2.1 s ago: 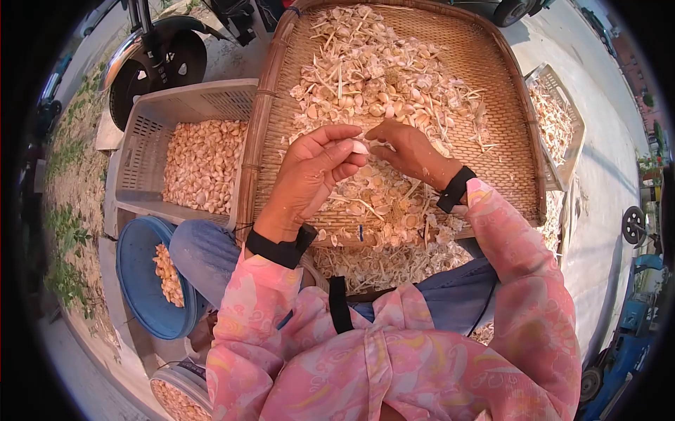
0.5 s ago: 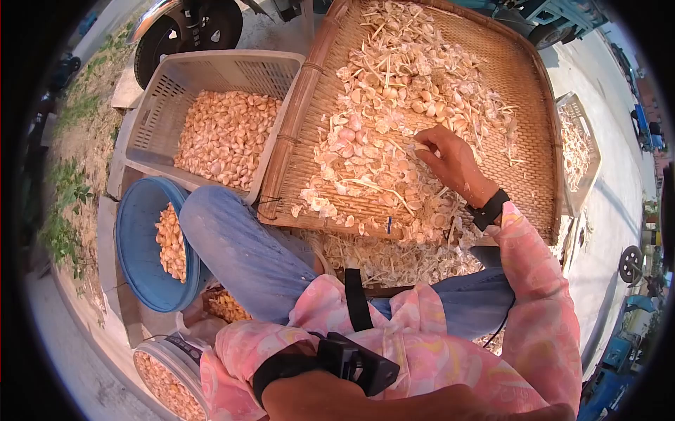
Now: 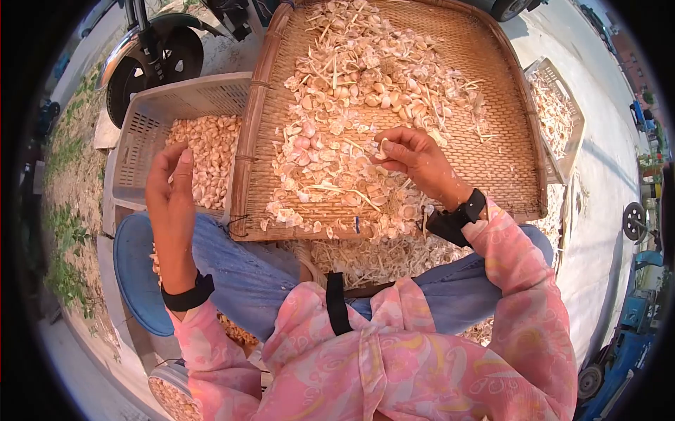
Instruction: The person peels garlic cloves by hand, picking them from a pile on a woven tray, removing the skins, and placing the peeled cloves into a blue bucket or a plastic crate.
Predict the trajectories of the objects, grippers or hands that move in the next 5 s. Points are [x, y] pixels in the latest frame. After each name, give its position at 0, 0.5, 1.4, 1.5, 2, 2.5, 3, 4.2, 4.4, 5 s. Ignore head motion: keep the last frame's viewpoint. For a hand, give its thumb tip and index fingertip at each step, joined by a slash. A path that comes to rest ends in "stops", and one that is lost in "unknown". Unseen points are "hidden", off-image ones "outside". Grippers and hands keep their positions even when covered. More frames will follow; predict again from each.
slim cream garlic clove: [381, 151] [395, 152] [354, 155] [371, 168] [365, 169] [357, 169] hidden hidden hidden hidden
small garlic clove: hidden hidden [394, 121] [379, 138] [364, 161] [348, 186] hidden hidden hidden hidden
left hand: [187, 149]/[192, 146] [374, 149]/[386, 163] [348, 143]/[360, 141] [360, 143]/[377, 144] [329, 133]/[342, 142] [348, 154]/[364, 159] [151, 275]/[149, 274] [309, 182]/[327, 152] unknown
right hand: [387, 143]/[378, 137] [399, 157]/[400, 145] [393, 114]/[393, 111] [380, 141]/[379, 137] [374, 110]/[376, 107] [385, 141]/[384, 156] [403, 116]/[403, 112] [307, 136]/[303, 130] [270, 141]/[269, 123] [402, 156]/[401, 147]

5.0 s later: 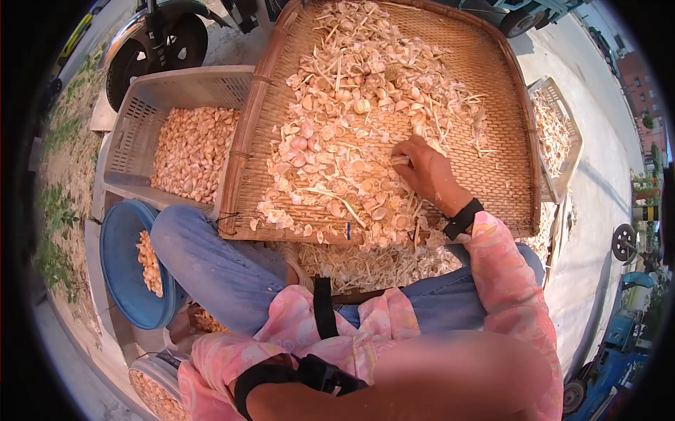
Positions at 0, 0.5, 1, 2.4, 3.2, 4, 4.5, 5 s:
white garlic clove: [400, 160] [374, 176] [354, 178] [348, 217] [336, 217] [219, 250] [116, 281] hidden
pinkish garlic clove: hidden hidden hidden hidden hidden [296, 142] [296, 142] [312, 166]
right hand: [400, 166]/[400, 156] [376, 183]/[375, 171] [350, 191]/[354, 176] [351, 229]/[347, 216] [335, 232]/[332, 211] [326, 153]/[322, 127] [311, 136]/[315, 125] [315, 184]/[303, 162]

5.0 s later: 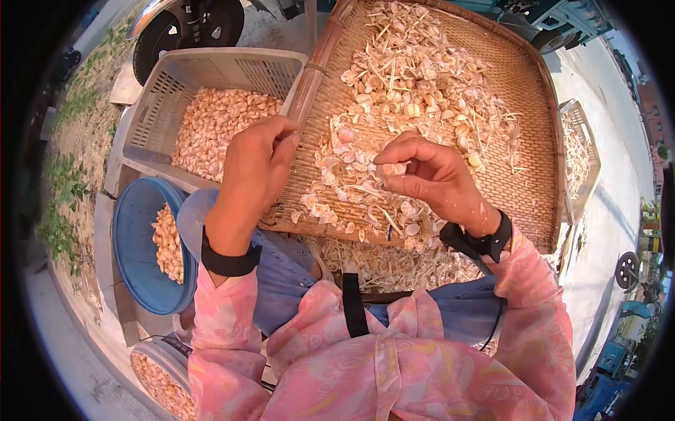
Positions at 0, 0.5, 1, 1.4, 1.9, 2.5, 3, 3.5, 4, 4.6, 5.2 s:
pinkish garlic clove: [391, 169] hidden hidden hidden hidden [360, 145] hidden hidden hidden hidden hidden
pale pink garlic clove: hidden [403, 148] [403, 148] [402, 152] [400, 158] [337, 200] hidden hidden hidden hidden hidden
left hand: [291, 139]/[291, 130] [367, 121]/[366, 119] [256, 106]/[254, 95] [388, 144]/[387, 143] [410, 157]/[403, 151] [321, 194]/[343, 177] unknown
right hand: [392, 188]/[380, 164] [563, 396]/[579, 388] [582, 399]/[594, 396] [582, 392]/[584, 392] [591, 404]/[595, 405] [367, 150]/[355, 137] [455, 143]/[454, 139] [428, 146]/[431, 138] [444, 170]/[443, 171] [459, 149]/[452, 151] [454, 178]/[441, 188]

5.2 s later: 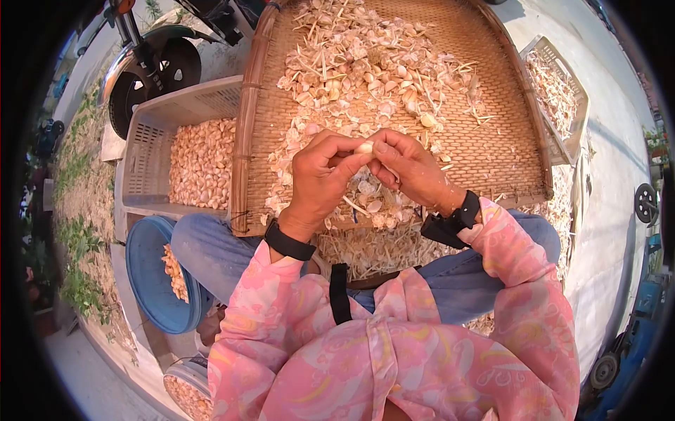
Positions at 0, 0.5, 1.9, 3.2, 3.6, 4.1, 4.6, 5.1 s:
yellowish garlic clove: [364, 148] [354, 138] [338, 157] [364, 163] [350, 165] [280, 154] [208, 148] [149, 146]
cream garlic clove: hidden [365, 153] [373, 148] hidden hidden [397, 144] [387, 150] [382, 145]
left hand: [366, 157]/[363, 144] [352, 144]/[350, 135] [331, 145]/[343, 147] [358, 158]/[360, 158] [338, 164]/[343, 161] outside outside [144, 169]/[136, 153]
right hand: [377, 143]/[371, 157] [372, 144]/[356, 150] [372, 154]/[369, 150] [366, 152]/[368, 162] [368, 130]/[366, 154] [402, 107]/[375, 127] [389, 113]/[368, 134] [381, 122]/[367, 123]

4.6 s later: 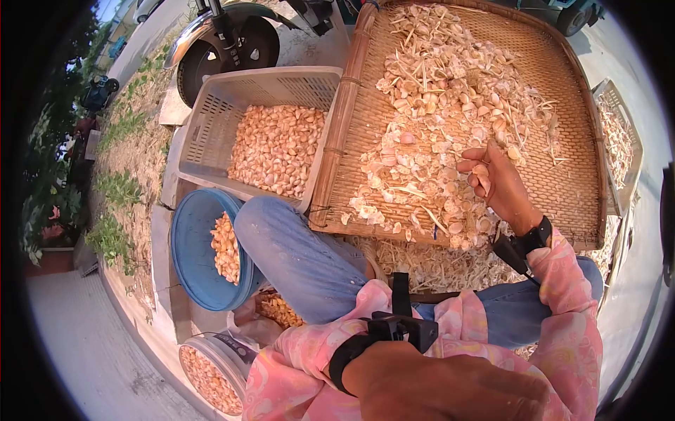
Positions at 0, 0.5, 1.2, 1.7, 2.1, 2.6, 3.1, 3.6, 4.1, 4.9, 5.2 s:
yellowish garlic clove: [331, 137] [254, 117] hidden hidden hidden hidden hidden hidden hidden hidden hidden
cream garlic clove: [482, 177] [479, 171] [475, 167] [467, 177] [462, 184] [466, 209] [270, 146] hidden hidden hidden hidden
small tan garlic clove: hidden hidden hidden hidden hidden hidden hidden [469, 185] [466, 200] hidden hidden
right hand: [490, 142]/[467, 157] [483, 149]/[468, 146] [484, 169]/[471, 150] [469, 183]/[464, 192] [470, 191]/[466, 192] [477, 209]/[481, 218] [500, 182]/[506, 177] [472, 197]/[466, 188] [469, 197]/[470, 198] [419, 149]/[415, 142] [421, 156]/[423, 151]

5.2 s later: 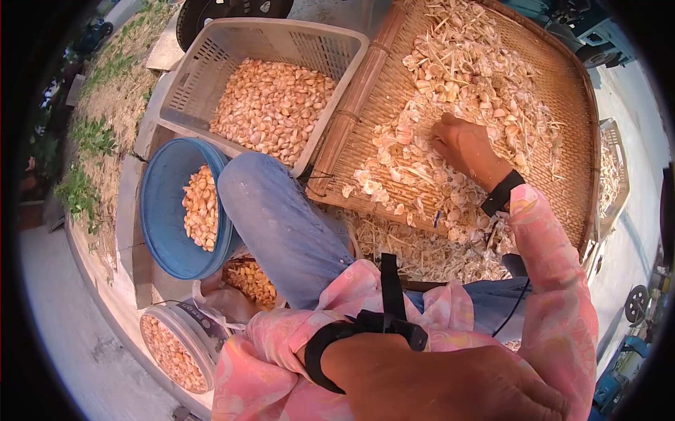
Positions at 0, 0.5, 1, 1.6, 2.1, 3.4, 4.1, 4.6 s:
pinkish white garlic clove: hidden hidden hidden [428, 159] [453, 154] [474, 176] [490, 202] [544, 304]
right hand: [438, 142]/[441, 137] [411, 157]/[408, 141] [435, 208]/[432, 197] [464, 183]/[462, 171] [450, 162]/[447, 154] [484, 194]/[480, 182] [489, 208]/[477, 216] [516, 167]/[506, 186]

